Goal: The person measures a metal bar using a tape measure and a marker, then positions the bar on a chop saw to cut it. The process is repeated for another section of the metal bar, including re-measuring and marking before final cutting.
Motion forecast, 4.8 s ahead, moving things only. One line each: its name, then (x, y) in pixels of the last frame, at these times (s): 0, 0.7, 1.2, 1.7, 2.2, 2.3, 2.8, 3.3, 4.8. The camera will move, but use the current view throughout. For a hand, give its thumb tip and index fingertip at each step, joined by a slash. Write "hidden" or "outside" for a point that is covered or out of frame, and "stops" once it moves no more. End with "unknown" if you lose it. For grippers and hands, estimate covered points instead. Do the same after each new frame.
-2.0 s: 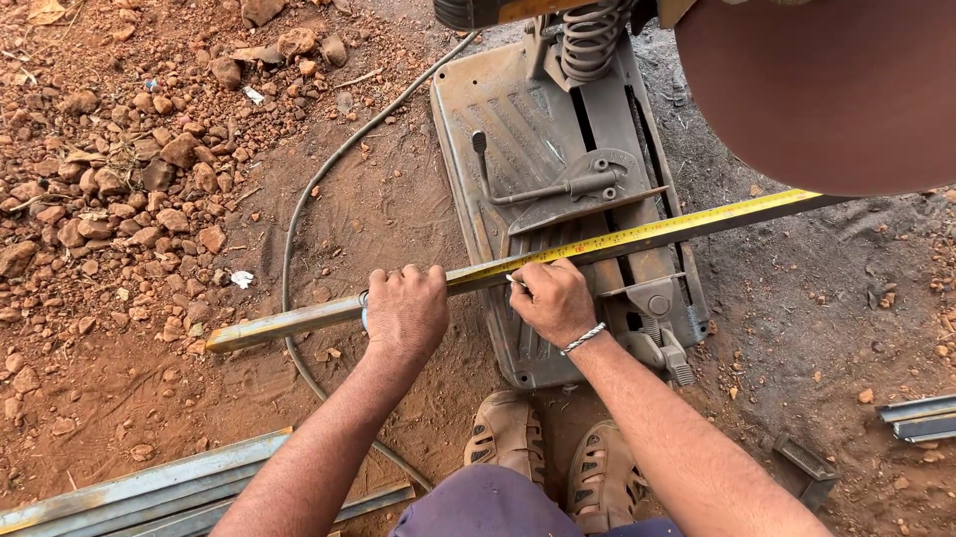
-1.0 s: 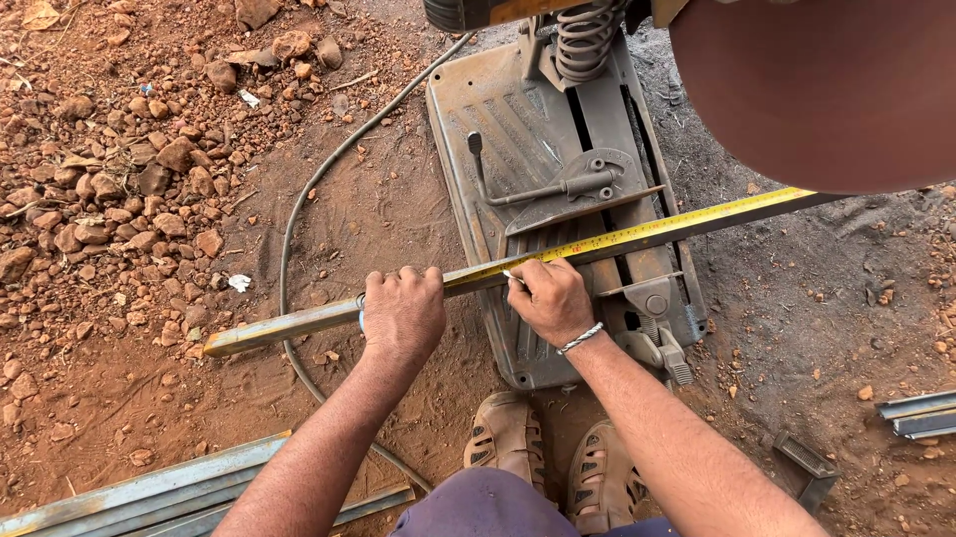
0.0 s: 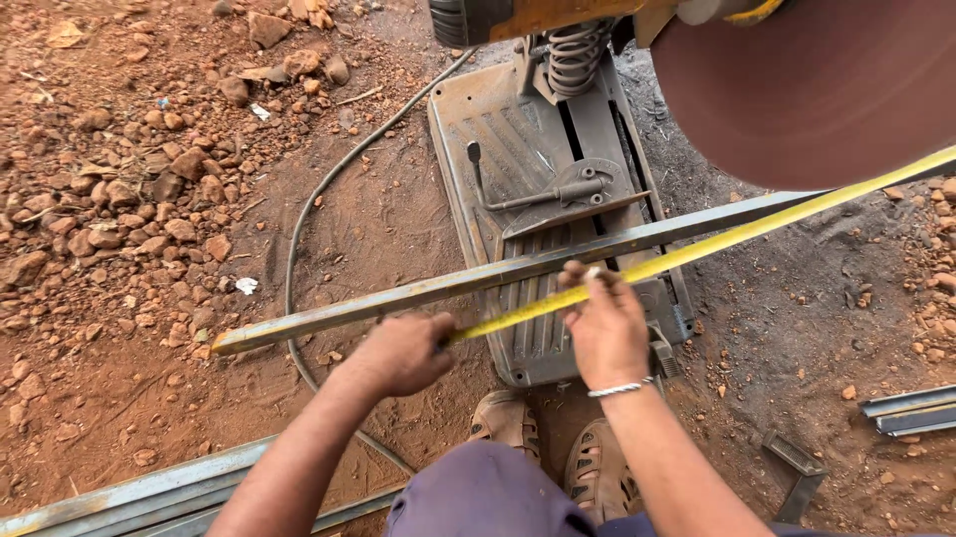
steel angle bar: (560, 260) (560, 260) (560, 260) (560, 260) (588, 252) (630, 227) (651, 212) (653, 224) (927, 176)
blue tape measure with yellow blade: (445, 340) (525, 412) (496, 412) (464, 412) (433, 411) stops
white chalk marker: (593, 274) (527, 391) (513, 390) (544, 348) (532, 352) (532, 352) (532, 352) (532, 352) hidden
yellow chop saw head with cutting disc: (762, 52) (762, 52) (762, 52) (762, 52) (762, 52) (762, 52) (751, 6) hidden (726, 136)
left hand: (452, 351)/(445, 343) (473, 433)/(468, 429) (464, 444)/(458, 423) (468, 414)/(452, 367) (353, 332)/(316, 321) (404, 315)/(366, 310) (504, 273)/(450, 266) (508, 270)/(463, 259) (457, 219)/(492, 212)
right hand: (594, 280)/(588, 275) (538, 396)/(534, 389) (527, 400)/(524, 395) (548, 354)/(550, 347) (591, 316)/(597, 305) (683, 254)/(688, 240) outside unknown

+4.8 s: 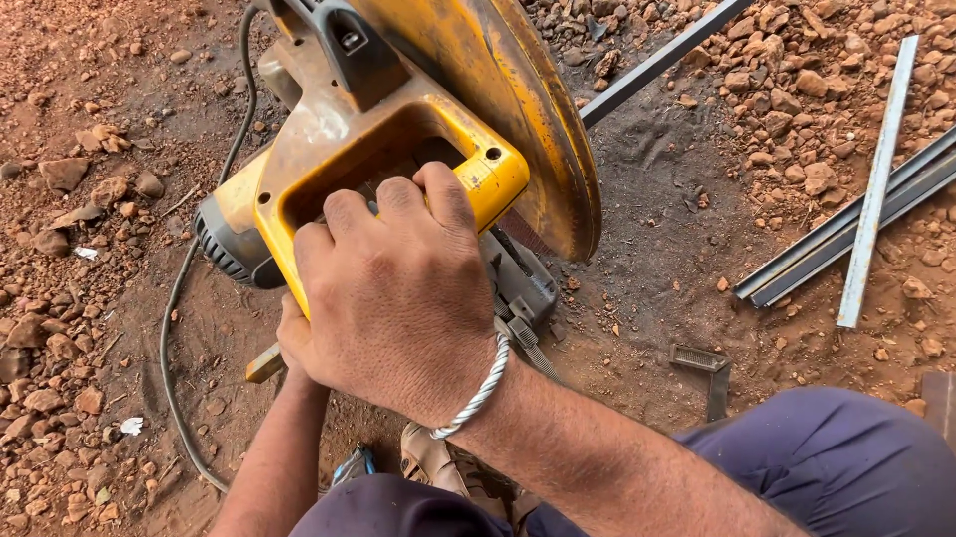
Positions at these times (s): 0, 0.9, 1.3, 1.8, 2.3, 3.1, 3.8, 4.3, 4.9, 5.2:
steel angle bar: (612, 98) (606, 98) (605, 110) stops
yellow chop saw head with cutting disc: (411, 142) (399, 135) (406, 126) (420, 138) (399, 115) (407, 144) stops
left hand: (287, 291)/(322, 269) (309, 284)/(319, 268) (273, 289)/(304, 264) (344, 311)/(327, 311) (303, 294)/(316, 287) (335, 320)/(329, 327) (338, 312)/(333, 315) stops
right hand: (292, 295)/(334, 265) (297, 295)/(331, 253) (298, 279)/(335, 254) (302, 330)/(366, 281) (293, 311)/(323, 264) (308, 333)/(358, 300) (317, 332)/(365, 304) (315, 329)/(364, 304) stops

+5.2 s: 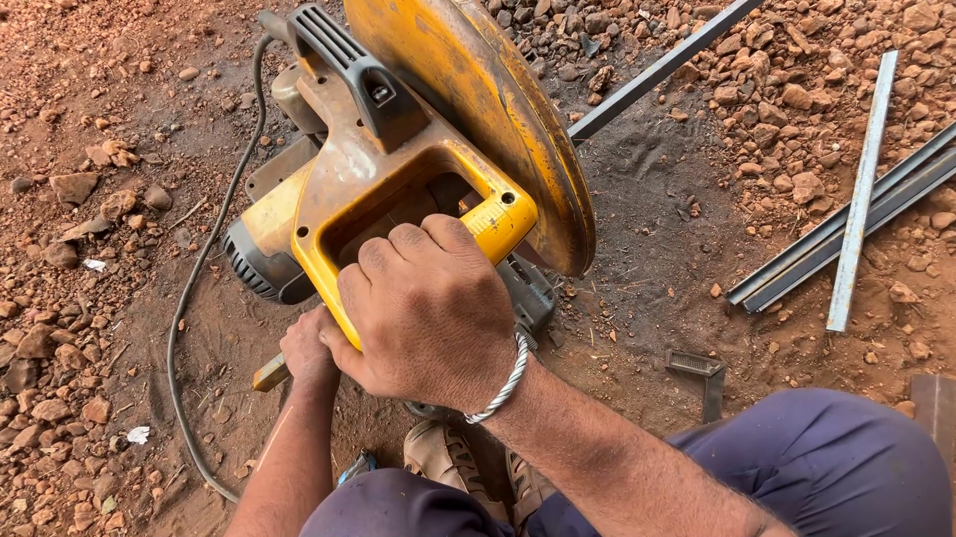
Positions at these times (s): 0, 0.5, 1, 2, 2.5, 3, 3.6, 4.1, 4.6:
steel angle bar: (600, 116) (595, 119) (592, 121) (591, 125) (590, 123) (273, 367) (272, 366) (371, 286) (364, 289)
yellow chop saw head with cutting disc: (418, 152) (416, 153) (413, 153) (416, 156) (416, 156) (417, 156) (417, 145) (394, 100) (361, 37)
left hand: (340, 320)/(335, 322) (341, 320)/(329, 324) (339, 323)/(326, 329) (339, 321)/(324, 322) (340, 313)/(327, 315) (337, 321)/(325, 326) (348, 313)/(336, 320) (378, 307)/(335, 325) (378, 307)/(333, 325)
right hand: (322, 324)/(375, 301) (330, 322)/(376, 304) (327, 322)/(374, 304) (332, 317)/(380, 303) (322, 316)/(383, 304) (335, 321)/(382, 307) (324, 340)/(364, 284) unknown

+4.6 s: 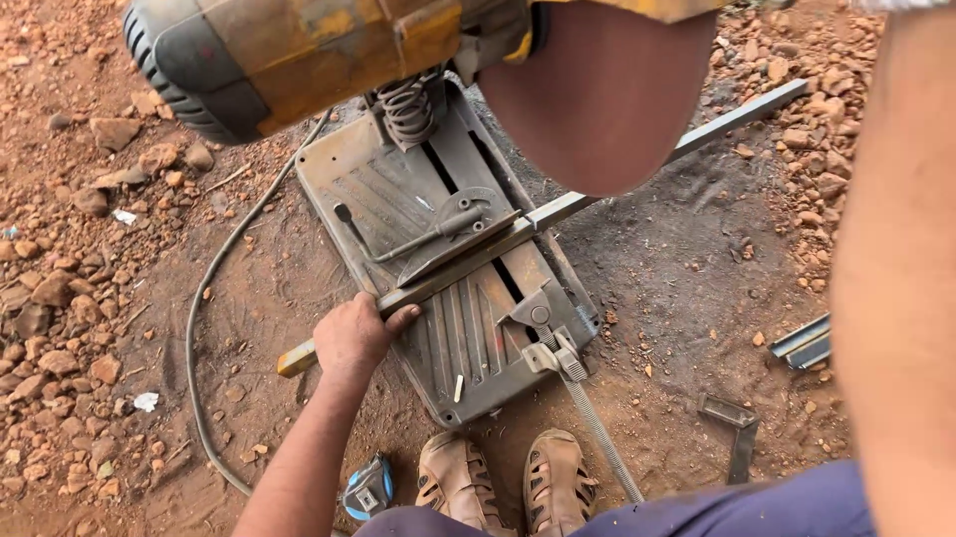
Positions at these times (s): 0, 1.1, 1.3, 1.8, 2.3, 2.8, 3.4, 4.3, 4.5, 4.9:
steel angle bar: (411, 294) (478, 328) (481, 345) (455, 319) (441, 328) (441, 328) (441, 328) (453, 317) stops
long steel angle offcut: (680, 146) (857, 364) (836, 353) stops
blue tape measure with yellow blade: (367, 489) (367, 489) (367, 489) (367, 489) (363, 489) (372, 494) (360, 479) (316, 403) (325, 388) (331, 386)
white chalk marker: (459, 388) (459, 388) (459, 388) (459, 388) (450, 405) hidden hidden (578, 228) stops
yellow chop saw head with cutting disc: (485, 52) (493, 92) stops
left hand: (417, 312)/(367, 321) (421, 417)/(426, 423) (436, 432)/(435, 442) (402, 372)/(388, 332) (364, 502)/(355, 479) (383, 510)/(368, 477) (369, 490)/(361, 442) (331, 414)/(320, 402) (346, 400)/(331, 392) (339, 392)/(337, 394)
right hand: outside (892, 236)/(906, 234) (712, 247)/(724, 241) (475, 439)/(475, 420) (460, 404)/(454, 396) (441, 444)/(440, 453) (434, 426)/(440, 423) (575, 229)/(583, 237) stops

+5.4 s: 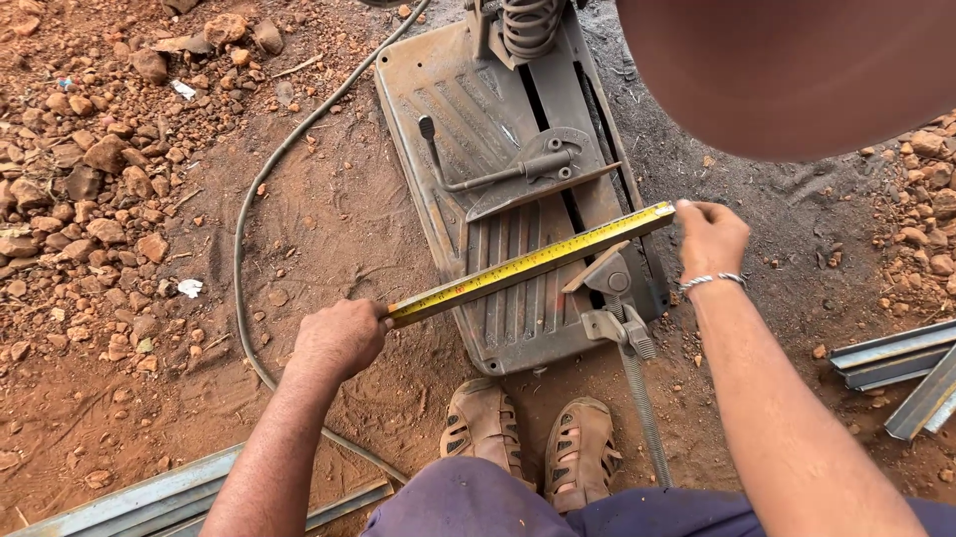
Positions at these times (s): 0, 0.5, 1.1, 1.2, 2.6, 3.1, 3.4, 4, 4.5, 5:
white chalk marker: (683, 204) (509, 328) (499, 299) (496, 300) (488, 275) (679, 195) (669, 189) (668, 184) (670, 190) (511, 297)
right hand: (685, 207)/(689, 205) (510, 330)/(506, 310) (504, 304)/(499, 285) (501, 303)/(500, 290) (493, 277)/(491, 269) (670, 214)/(670, 203) (669, 199)/(671, 190) (666, 199)/(669, 189) (669, 203)/(672, 193) (527, 300)/(527, 293)

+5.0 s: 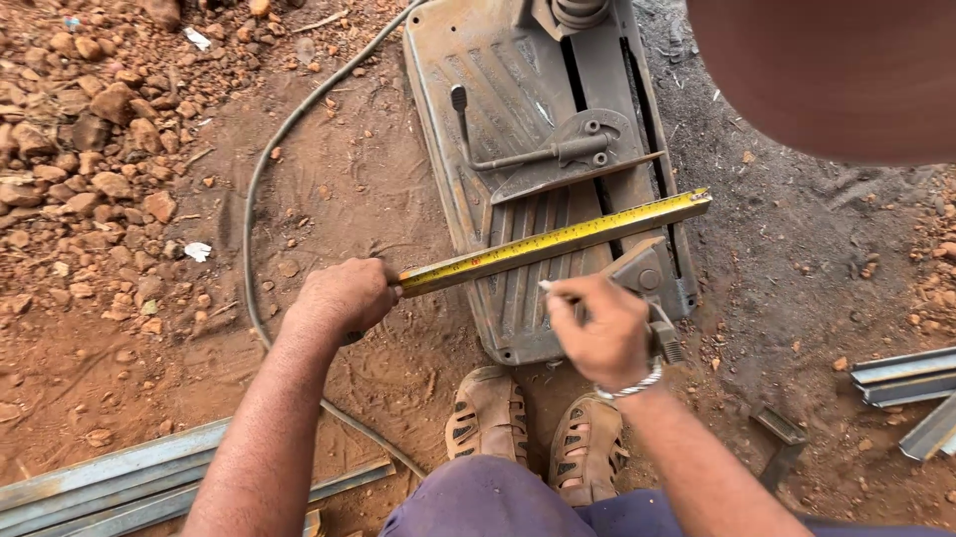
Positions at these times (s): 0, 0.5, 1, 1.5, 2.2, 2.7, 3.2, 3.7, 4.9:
white chalk marker: (547, 285) (511, 265) stops
right hand: (562, 289)/(563, 281) (513, 270)/(514, 262) stops

